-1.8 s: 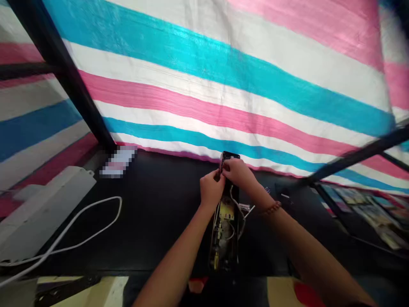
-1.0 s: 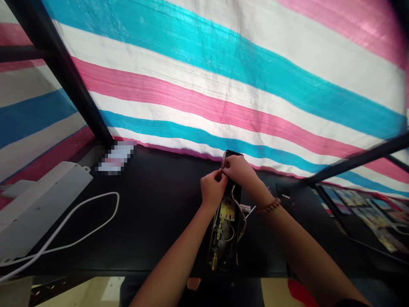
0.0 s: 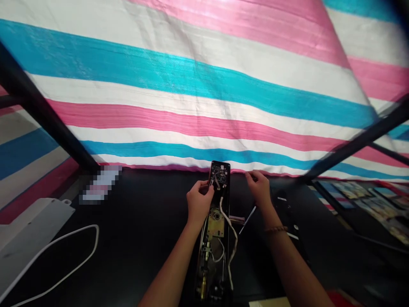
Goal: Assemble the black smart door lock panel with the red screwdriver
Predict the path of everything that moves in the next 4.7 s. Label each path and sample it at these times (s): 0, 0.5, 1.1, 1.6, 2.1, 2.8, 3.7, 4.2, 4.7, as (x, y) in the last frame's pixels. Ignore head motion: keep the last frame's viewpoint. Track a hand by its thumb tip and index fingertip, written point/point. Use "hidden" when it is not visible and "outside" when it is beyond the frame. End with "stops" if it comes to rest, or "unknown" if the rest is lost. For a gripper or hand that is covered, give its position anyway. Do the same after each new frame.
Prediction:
black metal back plate: (288, 223) (288, 223) (288, 223) (288, 223) (288, 223) (292, 234) (298, 272) (281, 270) (262, 268)
white wrapped connector cable: (235, 235) (235, 235) (235, 235) (235, 235) (235, 235) (235, 235) (264, 229) (251, 218) (258, 246)
left hand: (213, 186)/(212, 184) (215, 180)/(210, 180) (215, 179)/(212, 177) (155, 231)/(154, 225) (203, 241)/(207, 236) outside (285, 250)/(283, 251) (261, 215)/(254, 213) (254, 226)/(257, 233)
right hand: (247, 174)/(245, 177) (235, 184)/(232, 186) (235, 184)/(232, 187) (235, 185)/(233, 187) (286, 191)/(282, 189) (298, 259)/(294, 242) outside unknown

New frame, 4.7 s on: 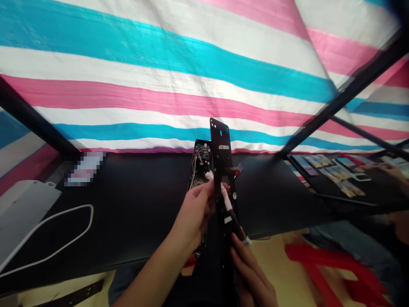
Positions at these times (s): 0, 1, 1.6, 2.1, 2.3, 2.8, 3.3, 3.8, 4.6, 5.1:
black smart lock housing: (200, 175) (200, 175) (200, 175) (200, 175) (189, 198) (191, 196) (194, 194) (197, 195) stops
black metal back plate: (227, 213) (205, 201) (198, 200) (198, 197) stops
white wrapped connector cable: (226, 200) (209, 215) (188, 224) (188, 217) (188, 217) (188, 217) (188, 217) (188, 216) (192, 217) (244, 207)
left hand: (217, 180)/(222, 187) (197, 236)/(212, 235) (189, 257)/(203, 248) (184, 209)/(183, 194) (189, 201)/(188, 189) (192, 197)/(188, 186) (192, 194)/(188, 183) (193, 193)/(187, 182) (192, 194)/(187, 182) (189, 194)/(187, 183)
right hand: (239, 272)/(228, 252) (216, 243)/(210, 224) (199, 236)/(198, 217) (198, 232)/(194, 212) (198, 227)/(193, 209) (196, 225)/(193, 206) (190, 227)/(196, 204) (203, 190)/(205, 183) (208, 187)/(209, 189) (254, 184)/(257, 186)

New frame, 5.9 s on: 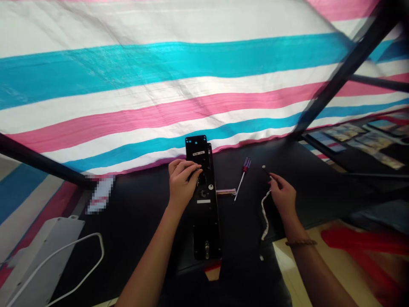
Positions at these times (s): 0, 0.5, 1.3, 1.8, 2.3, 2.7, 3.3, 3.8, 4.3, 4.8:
black metal back plate: (203, 198) (140, 183) (184, 203) (185, 208) (179, 211) stops
white wrapped connector cable: (263, 207) (276, 214) (275, 215) (257, 207) (234, 198) (211, 162) (208, 163) stops
left hand: (199, 170)/(200, 168) (124, 162)/(126, 158) (182, 176)/(186, 176) (184, 182)/(185, 175) (201, 213)/(186, 194) (196, 201)/(194, 192) (195, 206)/(199, 199) stops

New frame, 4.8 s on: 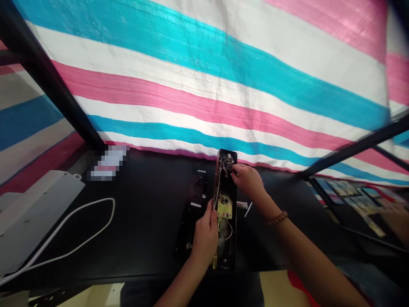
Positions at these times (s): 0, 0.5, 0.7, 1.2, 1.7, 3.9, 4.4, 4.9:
black smart lock housing: (224, 208) (225, 208) (226, 209) (226, 209) (233, 157) stops
white wrapped connector cable: (233, 172) (233, 172) (241, 182) (248, 206) (242, 211) (232, 222) (224, 219) (254, 226)
left hand: (215, 210)/(211, 200) (215, 212)/(212, 200) (215, 212)/(212, 200) (221, 229)/(216, 210) (197, 245)/(196, 236) unknown
right hand: (234, 173)/(234, 175) (234, 174)/(231, 174) (236, 183)/(235, 170) (248, 214)/(245, 203) (245, 230)/(238, 216) (255, 224)/(252, 207) (228, 220)/(218, 213) (246, 217)/(238, 212)

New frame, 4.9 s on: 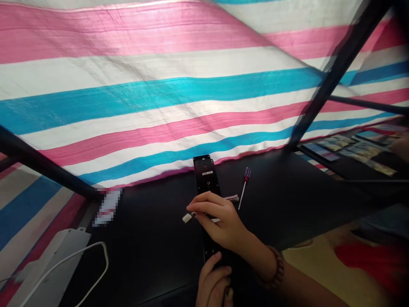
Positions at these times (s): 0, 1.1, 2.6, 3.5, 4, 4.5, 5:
black smart lock housing: (202, 160) (202, 160) (212, 212) stops
right hand: (199, 214)/(187, 212) (221, 210)/(221, 196) (218, 209)/(215, 201) (216, 209)/(212, 204) (218, 181)/(218, 182) (203, 169)/(202, 172) (204, 168)/(205, 173)

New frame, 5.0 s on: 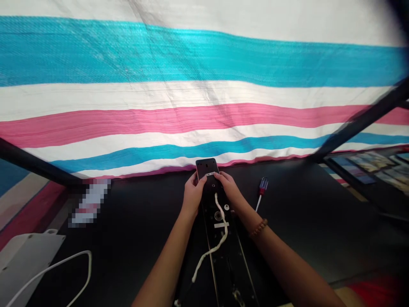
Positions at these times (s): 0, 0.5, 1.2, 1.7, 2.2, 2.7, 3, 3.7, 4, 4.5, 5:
black smart lock housing: (222, 232) (223, 231) (224, 231) (224, 229) (222, 231) (220, 235) (222, 236) (215, 218) stops
black metal back plate: (222, 229) (223, 227) (223, 226) (224, 225) (222, 228) (219, 231) (221, 231) (215, 215) stops
left hand: (207, 176)/(206, 171) (206, 178)/(206, 174) (167, 189)/(169, 186) (156, 263)/(155, 248) (157, 258)/(157, 254) (147, 257)/(147, 258) (143, 257)/(142, 253) (182, 260)/(159, 256) (179, 296)/(142, 284) (199, 282)/(160, 272) (205, 269)/(166, 266)
right hand: (214, 174)/(214, 179) (213, 175)/(213, 179) (216, 175)/(213, 180) (219, 173)/(216, 181) (221, 171)/(218, 180) (222, 171)/(217, 178) (221, 173)/(216, 179) (204, 261)/(185, 251) (207, 291)/(186, 273) (220, 283)/(203, 268) (229, 300)/(210, 260)

